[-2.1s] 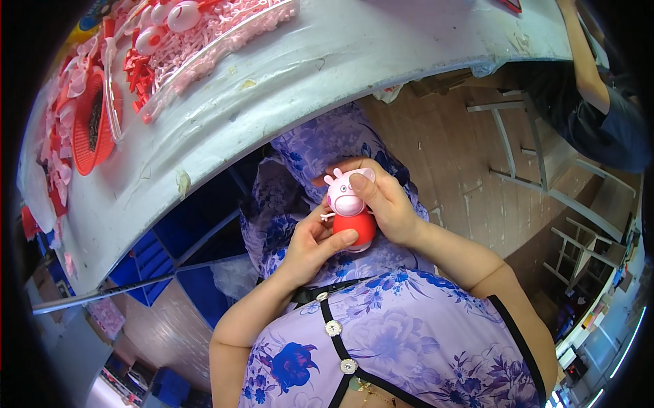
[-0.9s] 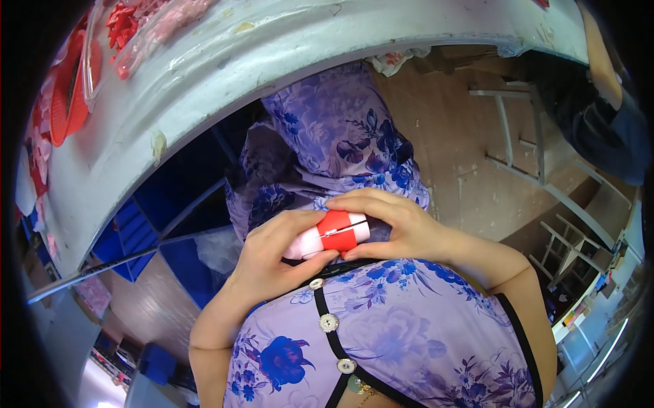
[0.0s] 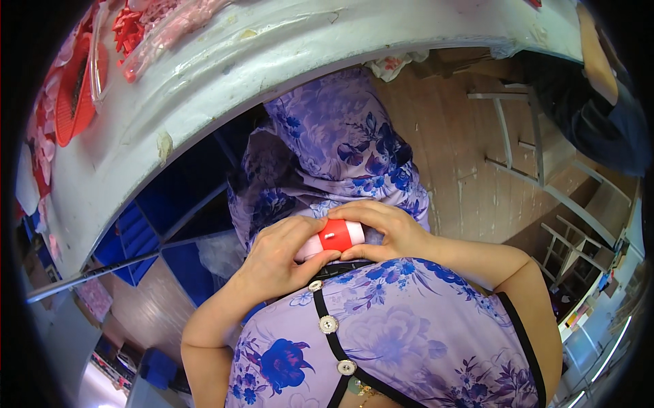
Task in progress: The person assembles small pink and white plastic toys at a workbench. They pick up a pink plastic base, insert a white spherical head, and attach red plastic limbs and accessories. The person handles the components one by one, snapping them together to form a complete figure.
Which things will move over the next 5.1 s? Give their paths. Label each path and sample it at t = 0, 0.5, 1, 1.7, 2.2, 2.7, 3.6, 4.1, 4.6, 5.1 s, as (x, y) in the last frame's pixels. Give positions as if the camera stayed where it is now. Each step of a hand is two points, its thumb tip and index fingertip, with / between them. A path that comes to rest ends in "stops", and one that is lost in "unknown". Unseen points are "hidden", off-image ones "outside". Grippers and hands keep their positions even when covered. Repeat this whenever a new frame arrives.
assembled pink pig toy with red body: (328, 238) (323, 233) (322, 225) (317, 201) (204, 31) hidden hidden hidden hidden hidden
left hand: (330, 255)/(324, 226) (301, 249)/(305, 215) (300, 238)/(300, 206) (324, 214)/(286, 170) (200, 77)/(142, 20) unknown
right hand: (347, 259)/(336, 216) (345, 255)/(337, 208) (344, 240)/(338, 203) (333, 233)/(333, 177) (239, 63)/outside unknown

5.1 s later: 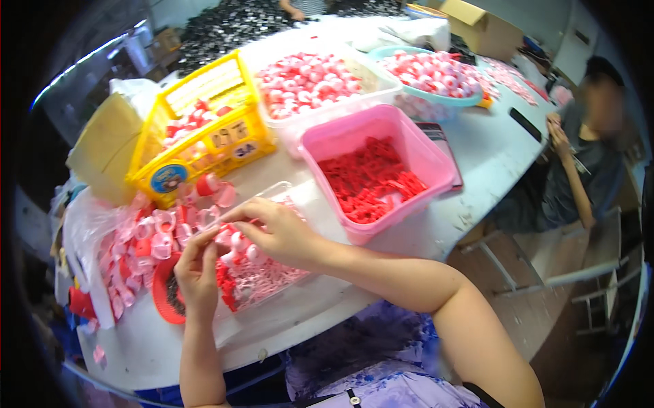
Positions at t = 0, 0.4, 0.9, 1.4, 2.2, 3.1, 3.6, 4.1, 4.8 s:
left hand: (213, 244)/(218, 229) (232, 264)/(239, 250) (239, 261)/(244, 247) (240, 259)/(245, 246) (243, 265)/(250, 251) (235, 259)/(241, 245) (243, 264)/(250, 250) (244, 265)/(252, 250) (251, 268)/(257, 255)
right hand: (240, 227)/(229, 221) (236, 245)/(223, 236) (471, 140)/(471, 121) (459, 140)/(446, 129) (467, 153)/(457, 143) (457, 151)/(449, 147) (463, 151)/(455, 145) (465, 151)/(456, 143) (469, 151)/(461, 143)

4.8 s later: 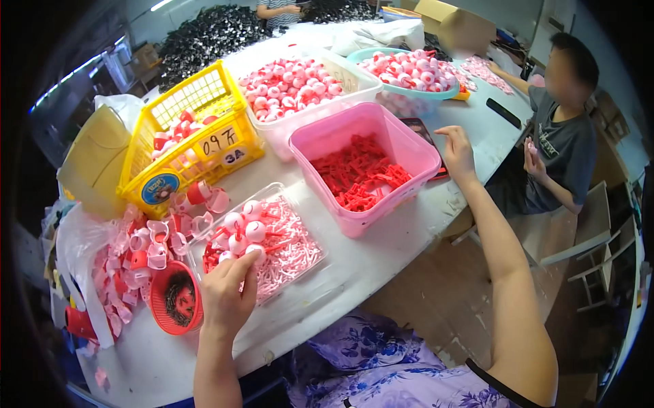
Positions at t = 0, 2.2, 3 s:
right hand: (449, 139)/(440, 132) outside/(232, 373) outside

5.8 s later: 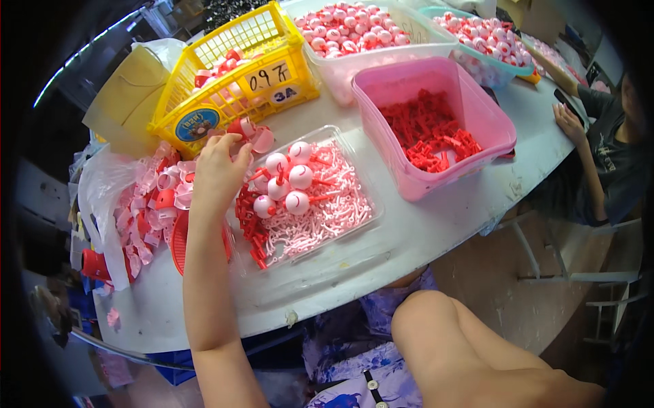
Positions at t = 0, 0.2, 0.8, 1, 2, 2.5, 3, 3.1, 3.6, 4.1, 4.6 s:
pink pig-shaped half shell: hidden hidden hidden hidden (190, 95) (251, 92) (254, 172) (255, 174) (290, 106) (298, 114) (302, 104)
left hand: (247, 147)/(239, 139) (249, 143)/(238, 134) (231, 135)/(223, 132) (226, 139)/(219, 132) (203, 108)/(193, 101) (227, 122)/(224, 101) (224, 148)/(231, 135) (225, 141)/(230, 125) (257, 203)/(254, 193) (265, 220)/(260, 216) (249, 215)/(247, 199)

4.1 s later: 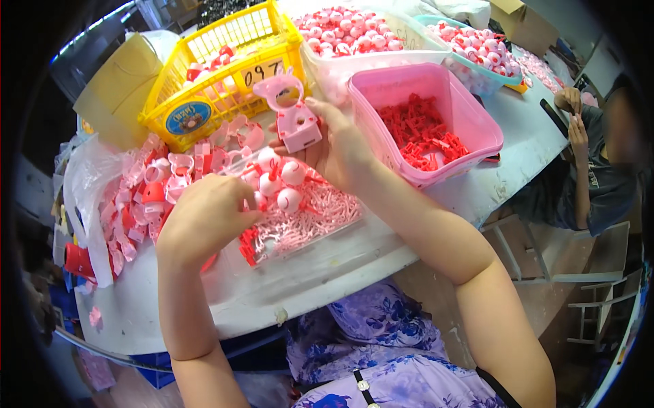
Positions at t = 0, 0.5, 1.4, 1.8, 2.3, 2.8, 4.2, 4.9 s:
pink pig-shaped half shell: (290, 112) (294, 102) (277, 120) (278, 121) (277, 125) stops
small red plastic lever piece: hidden hidden (269, 135) (253, 129) (256, 113) (250, 110) (259, 123) (277, 132)
left hand: (253, 218)/(247, 213) (235, 214)/(233, 198) (265, 146)/(263, 122) (255, 135)/(251, 126) (237, 117)/(251, 112) (236, 120)/(249, 111) (254, 130)/(261, 115) (266, 139)/(268, 126)
right hand: (310, 98)/(282, 106) (323, 91)/(290, 91) (303, 105)/(270, 112) (301, 107)/(273, 116) (296, 112)/(269, 119) (299, 107)/(271, 115) (300, 108)/(267, 119) (298, 111)/(273, 119)

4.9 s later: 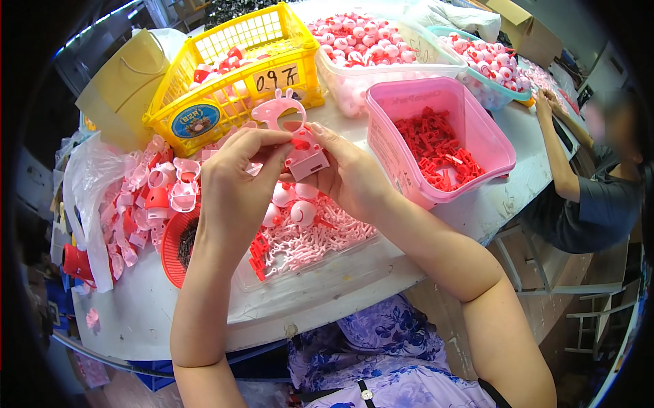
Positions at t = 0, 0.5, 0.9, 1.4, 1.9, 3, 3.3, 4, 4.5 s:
pink pig-shaped half shell: (295, 138) (292, 139) (311, 118) (313, 114) (312, 116) (313, 127) (312, 128) (312, 132) (315, 125)
small red plastic lever piece: (298, 144) (299, 148) (313, 124) (314, 120) (313, 123) hidden hidden hidden hidden
pale pink ball head with red stem: (302, 213) (302, 213) (302, 213) (303, 212) (304, 211) (238, 358) (240, 358) (233, 360) (231, 358)
left hand: (287, 150)/(289, 137) (289, 155)/(293, 143) (274, 143)/(274, 124) (328, 215)/(328, 204) (302, 226)/(303, 198) (248, 360)/(230, 354) (243, 358)/(233, 352) (235, 360)/(224, 350) (236, 360)/(219, 350)
right hand: (319, 122)/(292, 128) (317, 122)/(283, 136) (339, 106)/(303, 110) (337, 108)/(303, 107) (338, 110)/(302, 113) (331, 102)/(298, 101) (332, 101)/(297, 101) (331, 103)/(294, 105) (334, 100)/(297, 98)

